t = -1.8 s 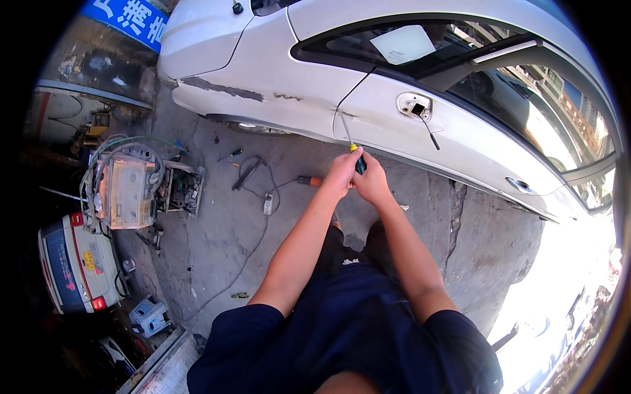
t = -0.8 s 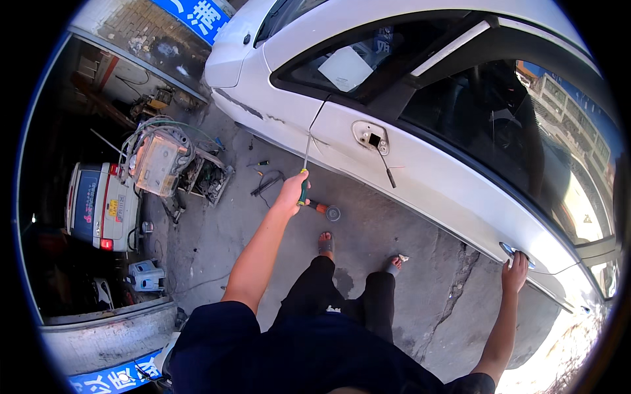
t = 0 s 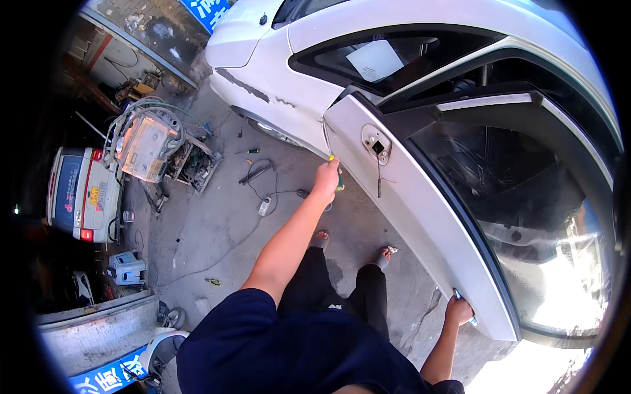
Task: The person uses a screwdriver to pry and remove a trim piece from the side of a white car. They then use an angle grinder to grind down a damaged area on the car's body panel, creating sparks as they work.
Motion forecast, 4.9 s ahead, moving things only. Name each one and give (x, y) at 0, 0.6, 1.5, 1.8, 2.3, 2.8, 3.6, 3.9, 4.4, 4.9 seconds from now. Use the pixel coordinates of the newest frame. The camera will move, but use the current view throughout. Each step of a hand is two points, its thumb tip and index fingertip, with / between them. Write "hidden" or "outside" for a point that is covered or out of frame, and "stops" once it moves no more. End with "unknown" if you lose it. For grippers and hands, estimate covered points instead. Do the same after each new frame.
long green and yellow screwdriver: (332, 159) (267, 259) (258, 327) (267, 350) (290, 355) (377, 359) (465, 289) (460, 238) (467, 137) (450, 124)
white car front door: (454, 212) (454, 253) (405, 356) (360, 377) (356, 309) (289, 266) (244, 247) stops
small metal fasteners: hidden hidden hidden hidden hidden hidden (472, 304) (467, 253) (491, 136) hidden
left hand: (336, 157)/(339, 169) (270, 256)/(273, 264) (262, 330)/(262, 330) (268, 349)/(269, 349) (292, 361)/(287, 356) (379, 363)/(375, 363) (458, 288)/(467, 301) (454, 238)/(464, 248) (466, 136)/(470, 145) (450, 119)/(449, 125)
right hand: (456, 297)/(462, 301) (399, 324)/(414, 322) outside outside outside outside (468, 312)/(475, 290) (466, 256)/(467, 248) (495, 137)/(490, 136) (488, 82)/(489, 82)

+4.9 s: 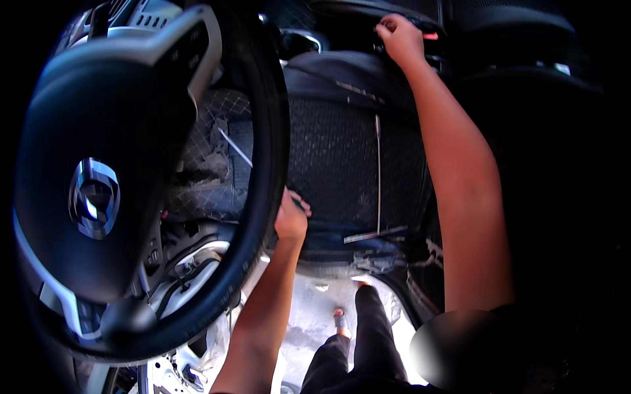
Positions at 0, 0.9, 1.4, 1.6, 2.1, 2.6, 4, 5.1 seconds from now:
long green and yellow screwdriver: (286, 193) (286, 189) (300, 337) (307, 386) (309, 392) hidden (417, 391) outside
white car front door: (177, 360) (177, 360) (177, 360) (177, 360) (177, 360) (177, 360) (177, 360) (220, 369)
metal T-handle wrench: (379, 182) (379, 182) (379, 182) (379, 182) (379, 182) (369, 193) outside outside
left hand: (280, 186)/(288, 190) (282, 182)/(291, 187) (310, 343)/(312, 345) (314, 389)/(308, 388) (320, 393)/(316, 392) outside (417, 390)/(419, 388) outside
right hand: (376, 28)/(381, 24) (415, 63)/(403, 63) (331, 340)/(337, 328) (355, 372)/(360, 365) (362, 367)/(365, 356) (345, 215)/(364, 187) outside outside

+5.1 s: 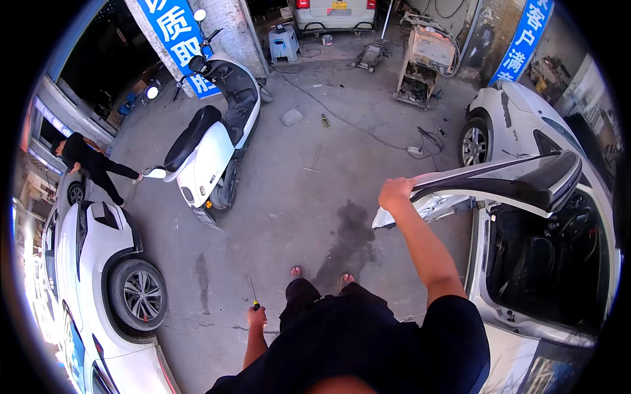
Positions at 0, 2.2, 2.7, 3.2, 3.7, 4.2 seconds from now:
long green and yellow screwdriver: (255, 302) (380, 92) (402, 103) (430, 134) (440, 158) (443, 171)
white car front door: (473, 187) (476, 253) stops
left hand: (264, 309)/(261, 311) (378, 93)/(374, 93) (399, 103)/(395, 102) (426, 133)/(429, 129) (438, 157)/(441, 154) (433, 166)/(438, 165)
right hand: (388, 196)/(396, 186) (338, 187)/(334, 190) (376, 168)/(373, 169) (430, 122)/(429, 121) (410, 134)/(411, 133) (424, 140)/(425, 138)

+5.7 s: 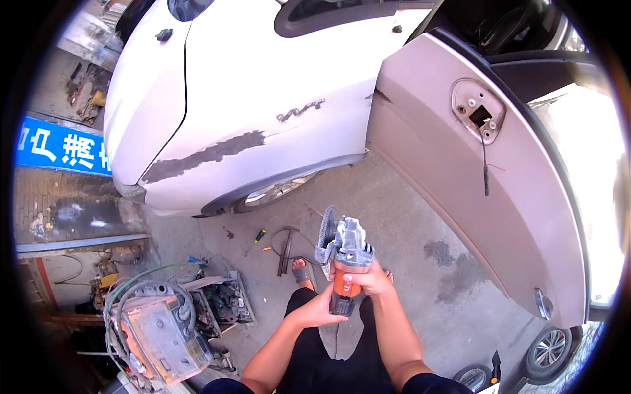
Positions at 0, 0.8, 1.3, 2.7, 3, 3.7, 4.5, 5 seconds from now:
orange and grey angle grinder: (346, 264) (331, 256) (209, 286) (202, 354) (292, 361) (361, 267) (307, 236) (319, 247)
left hand: (348, 319)/(347, 279) (345, 310)/(348, 278) (265, 318)/(232, 294) outside outside (353, 322)/(343, 285) (289, 287)/(292, 254) (293, 291)/(299, 264)
right hand: (345, 278)/(339, 259) (304, 318)/(336, 270) (488, 319)/(503, 306) outside outside (362, 327)/(365, 277) (296, 244)/(299, 229) (309, 252)/(313, 236)

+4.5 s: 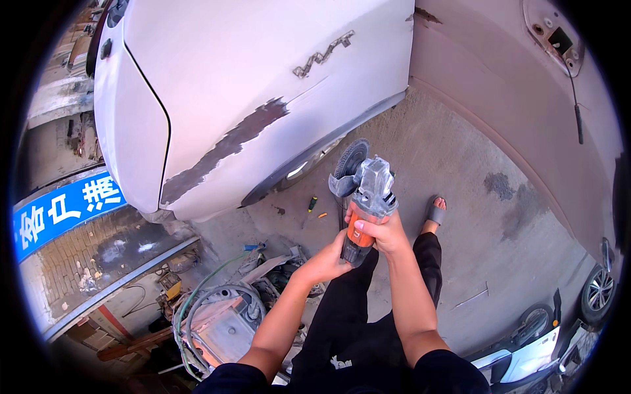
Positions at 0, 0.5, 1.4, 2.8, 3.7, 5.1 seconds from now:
orange and grey angle grinder: (366, 205) (382, 212) (316, 169) (324, 158) (310, 151) (337, 143)
left hand: (358, 267)/(353, 228) (362, 267)/(362, 235) (351, 213)/(315, 189) (364, 200)/(327, 177) (350, 199)/(311, 181) (376, 198)/(342, 172)
right hand: (357, 224)/(356, 203) (374, 226)/(373, 204) (301, 197)/(312, 172) (309, 184)/(320, 162) (294, 187)/(304, 163) (322, 173)/(336, 151)

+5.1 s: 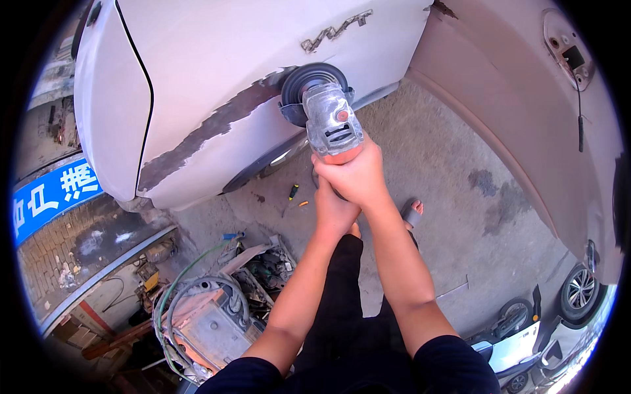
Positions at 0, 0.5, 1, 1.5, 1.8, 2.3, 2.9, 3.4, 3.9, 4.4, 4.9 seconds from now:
orange and grey angle grinder: (331, 128) (320, 142) (319, 127) (313, 141) (313, 133) (301, 130) (323, 134) (309, 135) (304, 130) (308, 133) (337, 119)
left hand: (368, 189)/(333, 160) (362, 186)/(323, 166) (356, 184)/(317, 162) (351, 191)/(311, 170) (356, 185)/(317, 167) (356, 181)/(329, 164) (367, 186)/(338, 166) (353, 184)/(317, 162) (339, 190)/(300, 168) (350, 190)/(309, 165) (373, 178)/(327, 155)
right hand: (316, 159)/(331, 137) (310, 167)/(319, 143) (310, 163)/(317, 139) (304, 170)/(310, 146) (306, 166)/(314, 140) (302, 166)/(310, 138) (317, 164)/(327, 139) (300, 169)/(308, 139) (286, 176)/(294, 149) (301, 166)/(308, 143) (328, 153)/(330, 131)

